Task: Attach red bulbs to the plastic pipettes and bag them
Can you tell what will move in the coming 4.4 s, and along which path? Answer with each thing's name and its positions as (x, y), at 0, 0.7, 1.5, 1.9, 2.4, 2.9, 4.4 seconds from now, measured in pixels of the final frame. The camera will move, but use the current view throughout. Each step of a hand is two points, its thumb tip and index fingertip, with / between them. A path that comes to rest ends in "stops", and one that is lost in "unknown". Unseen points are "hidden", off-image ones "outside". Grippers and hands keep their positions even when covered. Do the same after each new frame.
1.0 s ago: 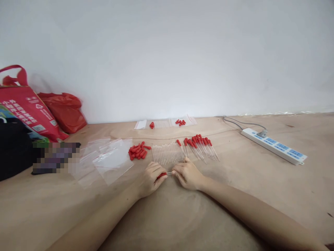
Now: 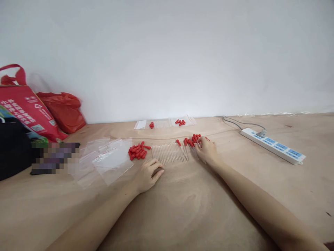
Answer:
red rubber bulb: hidden (140, 153) (167, 171) (163, 167) (162, 166) (164, 173) (183, 142)
clear pipette tube: hidden hidden (180, 161) (175, 166) (174, 169) (173, 171) (186, 149)
left hand: (162, 170)/(164, 171) (145, 153)/(142, 153) (164, 170)/(166, 171) (165, 168)/(166, 169) (165, 168)/(167, 167) (166, 173)/(167, 175) (163, 170)/(162, 173)
right hand: (196, 144)/(197, 143) (189, 149)/(190, 152) (181, 164)/(177, 161) (179, 169)/(175, 168) (176, 172)/(172, 171) (177, 172)/(173, 172) (186, 145)/(186, 147)

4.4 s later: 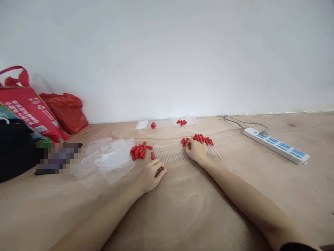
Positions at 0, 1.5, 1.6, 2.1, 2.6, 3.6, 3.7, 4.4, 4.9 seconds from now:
red rubber bulb: (153, 156) (163, 173) (162, 175) (164, 168) (165, 169) (167, 175) (167, 173) (192, 140) hidden
clear pipette tube: hidden (184, 163) (182, 163) (176, 168) (176, 170) (175, 175) (175, 173) (197, 147) hidden
left hand: (165, 170)/(164, 173) (163, 175)/(164, 173) (166, 175)/(167, 173) (168, 169)/(168, 169) (168, 170)/(170, 171) (170, 175)/(170, 180) (169, 174)/(170, 178) (164, 169)/(165, 170) (155, 158)/(154, 159)
right hand: (188, 145)/(188, 147) (187, 164)/(186, 165) (184, 165)/(181, 164) (179, 171)/(176, 170) (179, 173)/(174, 172) (175, 174)/(175, 177) (175, 174)/(174, 175) (197, 144)/(198, 144) (182, 149)/(185, 152)

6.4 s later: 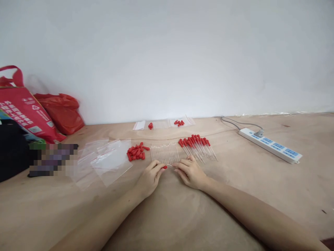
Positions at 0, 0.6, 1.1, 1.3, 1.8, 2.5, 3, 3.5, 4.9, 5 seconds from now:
red rubber bulb: (164, 167) (162, 169) (162, 176) (164, 177) (170, 152) (184, 140) hidden hidden hidden hidden
clear pipette tube: (174, 167) (172, 170) (172, 174) (173, 176) (180, 157) (188, 147) hidden hidden hidden hidden
red rubber bulb: (146, 149) (146, 149) (146, 149) (146, 149) (146, 149) (146, 149) (146, 149) hidden (161, 168) (162, 168)
clear pipette tube: hidden hidden hidden hidden hidden hidden hidden (177, 146) (174, 168) (173, 169)
left hand: (163, 168)/(168, 167) (164, 171)/(166, 173) (167, 176)/(167, 179) (168, 178)/(168, 181) (160, 170)/(162, 164) (162, 171)/(161, 174) (147, 145)/(147, 148) unknown
right hand: (176, 169)/(172, 167) (175, 174)/(169, 171) (174, 175)/(172, 178) (173, 176)/(172, 180) (182, 158)/(179, 160) (186, 146)/(188, 145) (177, 149)/(180, 150) (178, 147)/(180, 150) (177, 171)/(175, 171) (176, 172)/(174, 173)

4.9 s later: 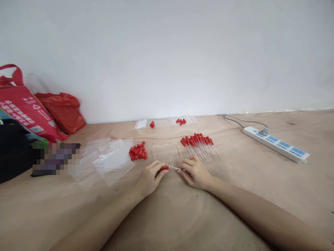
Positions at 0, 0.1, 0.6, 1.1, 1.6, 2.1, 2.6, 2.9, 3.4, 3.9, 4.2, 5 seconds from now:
red rubber bulb: (164, 168) (165, 169) (167, 175) (166, 176) (164, 174) (190, 132) (189, 138) hidden hidden hidden hidden hidden
clear pipette tube: (177, 168) (176, 169) (175, 173) (175, 174) (174, 172) (196, 140) (192, 145) hidden hidden hidden hidden hidden
red rubber bulb: hidden hidden hidden hidden hidden hidden hidden hidden (140, 153) (171, 173) (170, 176) (166, 171)
clear pipette tube: hidden hidden hidden hidden hidden hidden hidden hidden (177, 147) (185, 161) (179, 163) (176, 171)
left hand: (166, 170)/(169, 169) (166, 170)/(169, 171) (168, 174)/(169, 178) (169, 176)/(169, 178) (168, 174)/(168, 176) (163, 171)/(164, 168) (164, 172)/(165, 172) (153, 159)/(152, 159) (144, 152)/(141, 154) (167, 173)/(168, 172) (173, 178)/(173, 172) (168, 171)/(170, 173)
right hand: (180, 171)/(178, 171) (179, 172)/(177, 172) (179, 172)/(176, 174) (178, 173)/(179, 177) (175, 173)/(176, 177) (194, 141)/(193, 139) (192, 144)/(191, 145) (181, 147)/(183, 148) (180, 148)/(182, 150) (189, 163)/(185, 162) (185, 166)/(180, 165) (181, 173)/(176, 173)

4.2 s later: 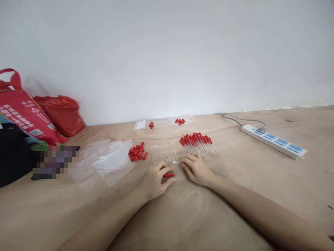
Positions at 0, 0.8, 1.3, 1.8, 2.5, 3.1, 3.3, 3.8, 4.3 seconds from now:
red rubber bulb: (169, 175) (165, 171) (167, 176) (169, 178) (181, 141) (177, 141) (174, 142) stops
clear pipette tube: (178, 162) (176, 170) (177, 173) (176, 177) (186, 148) (180, 148) (180, 149) (180, 150) (179, 152)
red rubber bulb: hidden hidden hidden hidden hidden hidden (143, 155) (146, 153) (166, 173)
clear pipette tube: hidden hidden hidden hidden hidden hidden hidden (171, 147) (184, 159)
left hand: (173, 178)/(173, 172) (167, 171)/(170, 173) (170, 176)/(171, 178) (172, 178)/(171, 182) (160, 166)/(161, 158) (156, 161)/(155, 160) (147, 155)/(144, 154) (147, 154)/(146, 155) (168, 173)/(169, 173)
right hand: (184, 165)/(180, 165) (180, 173)/(176, 173) (181, 173)/(178, 175) (177, 177)/(179, 180) (185, 150)/(184, 149) (178, 146)/(180, 146) (175, 148)/(177, 149) (173, 148)/(175, 149) (186, 161)/(182, 160)

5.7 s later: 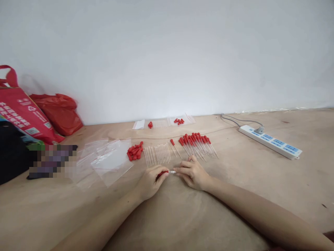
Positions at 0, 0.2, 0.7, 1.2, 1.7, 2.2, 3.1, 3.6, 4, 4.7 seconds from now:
red rubber bulb: (164, 172) (166, 175) (165, 176) (165, 176) (181, 142) (177, 140) stops
clear pipette tube: (175, 172) (176, 173) (176, 175) (175, 175) (187, 149) (180, 147) (181, 149) stops
red rubber bulb: hidden hidden hidden hidden hidden hidden (152, 153) (166, 174) (166, 169) (165, 174)
clear pipette tube: hidden hidden hidden hidden hidden hidden (175, 145) (178, 166) (177, 169) (176, 173)
left hand: (167, 173)/(170, 174) (168, 175)/(171, 177) (169, 177)/(171, 179) (169, 177)/(171, 178) (163, 170)/(164, 168) (164, 170)/(165, 171) (148, 153)/(147, 154) (168, 175)/(171, 172) (167, 170)/(169, 171) (168, 175)/(170, 177)
right hand: (179, 174)/(172, 172) (180, 172)/(174, 174) (178, 174)/(175, 176) (173, 174)/(174, 178) (183, 149)/(182, 149) (178, 144)/(179, 147) (178, 147)/(178, 148) (185, 168)/(179, 167) (182, 170)/(178, 171) (181, 173)/(176, 174)

